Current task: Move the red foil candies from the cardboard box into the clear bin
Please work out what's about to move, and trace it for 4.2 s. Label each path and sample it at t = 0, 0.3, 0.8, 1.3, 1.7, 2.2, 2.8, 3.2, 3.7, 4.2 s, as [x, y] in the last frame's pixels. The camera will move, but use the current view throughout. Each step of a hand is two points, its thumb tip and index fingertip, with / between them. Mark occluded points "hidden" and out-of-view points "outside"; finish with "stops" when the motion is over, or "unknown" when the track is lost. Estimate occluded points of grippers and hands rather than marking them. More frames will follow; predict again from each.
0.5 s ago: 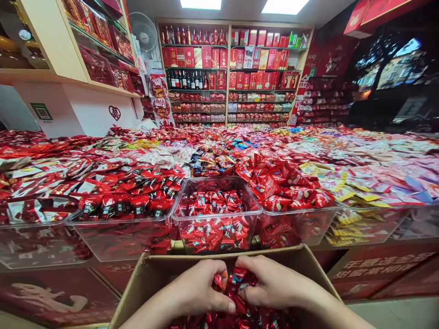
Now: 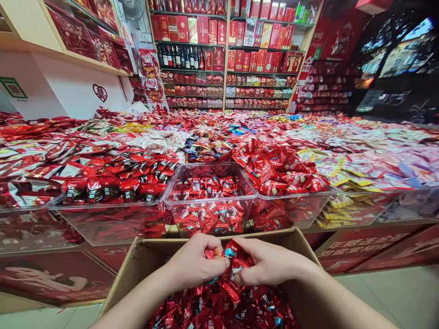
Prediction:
handful of red foil candies: [223, 260] [214, 263] [208, 258] [214, 261] [213, 256] [221, 246] [217, 245] [220, 248] [223, 244] [220, 245]
red foil candy: [232, 250] [232, 247] [234, 223] hidden hidden hidden hidden hidden hidden hidden
red foil candy: hidden hidden hidden hidden hidden [234, 248] [237, 246] [214, 176] hidden hidden
left hand: [225, 262]/[215, 267] [226, 265]/[216, 266] [233, 274]/[216, 269] [233, 272]/[225, 272] [228, 275]/[224, 266] [231, 255]/[222, 237] [232, 252]/[225, 247] [225, 256]/[227, 243] [232, 252]/[234, 237] [236, 251]/[233, 229]
right hand: [239, 282]/[231, 265] [245, 301]/[235, 268] [239, 226]/[233, 220] [208, 191]/[211, 189] [204, 181]/[207, 180] [238, 265]/[231, 237] [242, 240]/[235, 243] [214, 169]/[214, 171] [211, 172]/[213, 173] [237, 232]/[234, 237]

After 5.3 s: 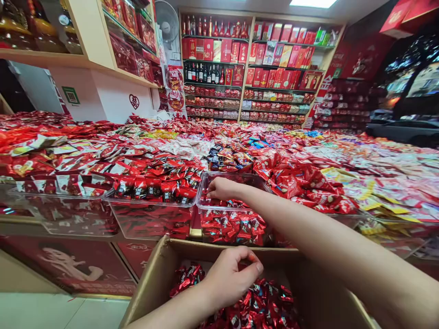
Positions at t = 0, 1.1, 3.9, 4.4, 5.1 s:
handful of red foil candies: [244, 266] [264, 251] hidden hidden hidden
left hand: [262, 266]/[263, 275] [270, 263]/[262, 245] unknown
right hand: [207, 196]/[212, 198] [271, 255]/[267, 252] [243, 320]/[237, 314] unknown

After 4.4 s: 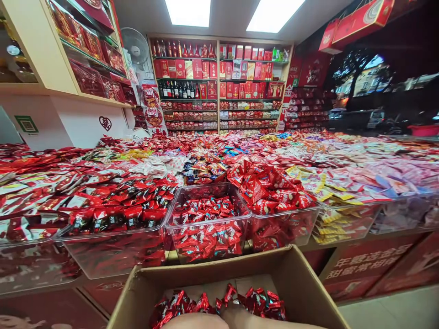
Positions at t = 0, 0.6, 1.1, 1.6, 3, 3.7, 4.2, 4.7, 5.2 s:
handful of red foil candies: hidden [219, 293] [216, 274] [213, 271] [212, 278] [229, 276] [224, 290] [223, 300] [213, 297]
red foil candy: hidden hidden [235, 263] [221, 258] hidden hidden hidden hidden hidden
red foil candy: hidden hidden hidden hidden hidden [235, 259] [216, 201] hidden hidden

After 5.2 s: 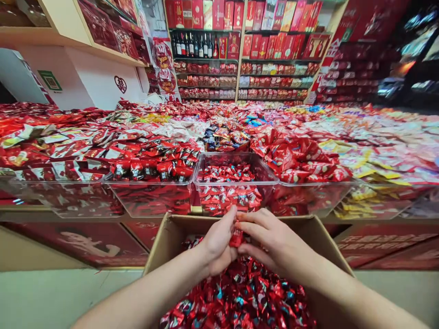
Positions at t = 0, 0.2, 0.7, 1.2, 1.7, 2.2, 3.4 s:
handful of red foil candies: [237, 238] [243, 234] [248, 224] [250, 223] [247, 222] [244, 228] [241, 236]
left hand: [239, 207]/[255, 219] [241, 210]/[259, 217] [249, 212]/[254, 206] [250, 214]/[252, 210] [252, 214]/[253, 207] [250, 210]/[256, 205] [248, 218]/[252, 222]
right hand: [244, 241]/[236, 227] [249, 240]/[239, 220] [255, 225]/[249, 211] [253, 222]/[252, 212] [257, 218]/[253, 211] [256, 223]/[254, 220] [216, 165]/[218, 162]

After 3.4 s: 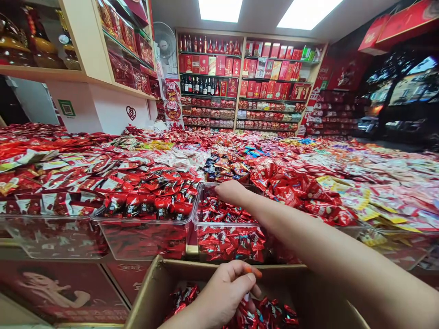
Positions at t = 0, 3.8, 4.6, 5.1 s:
left hand: [257, 272]/[261, 276] outside unknown
right hand: [219, 198]/[220, 194] [221, 209]/[222, 211] unknown

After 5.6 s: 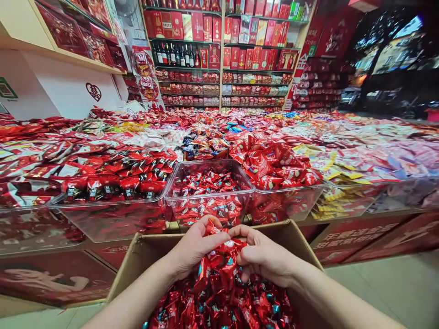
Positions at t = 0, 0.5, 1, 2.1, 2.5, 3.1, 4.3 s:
handful of red foil candies: [219, 256] [222, 249] [218, 245] [215, 251] [213, 247] [219, 254] [219, 259]
red foil candy: hidden hidden hidden [234, 235] [232, 241] [197, 185] hidden
left hand: [228, 234]/[219, 229] [226, 239]/[223, 238] [228, 242]/[224, 237] [224, 229]/[223, 236] [231, 243]/[226, 250] [233, 248]/[231, 259] [215, 229]/[225, 243]
right hand: [241, 262]/[231, 238] [230, 262]/[228, 242] [230, 258]/[223, 252] [242, 244]/[248, 248] [237, 251]/[227, 237] [210, 194]/[193, 195] [210, 195]/[203, 193]

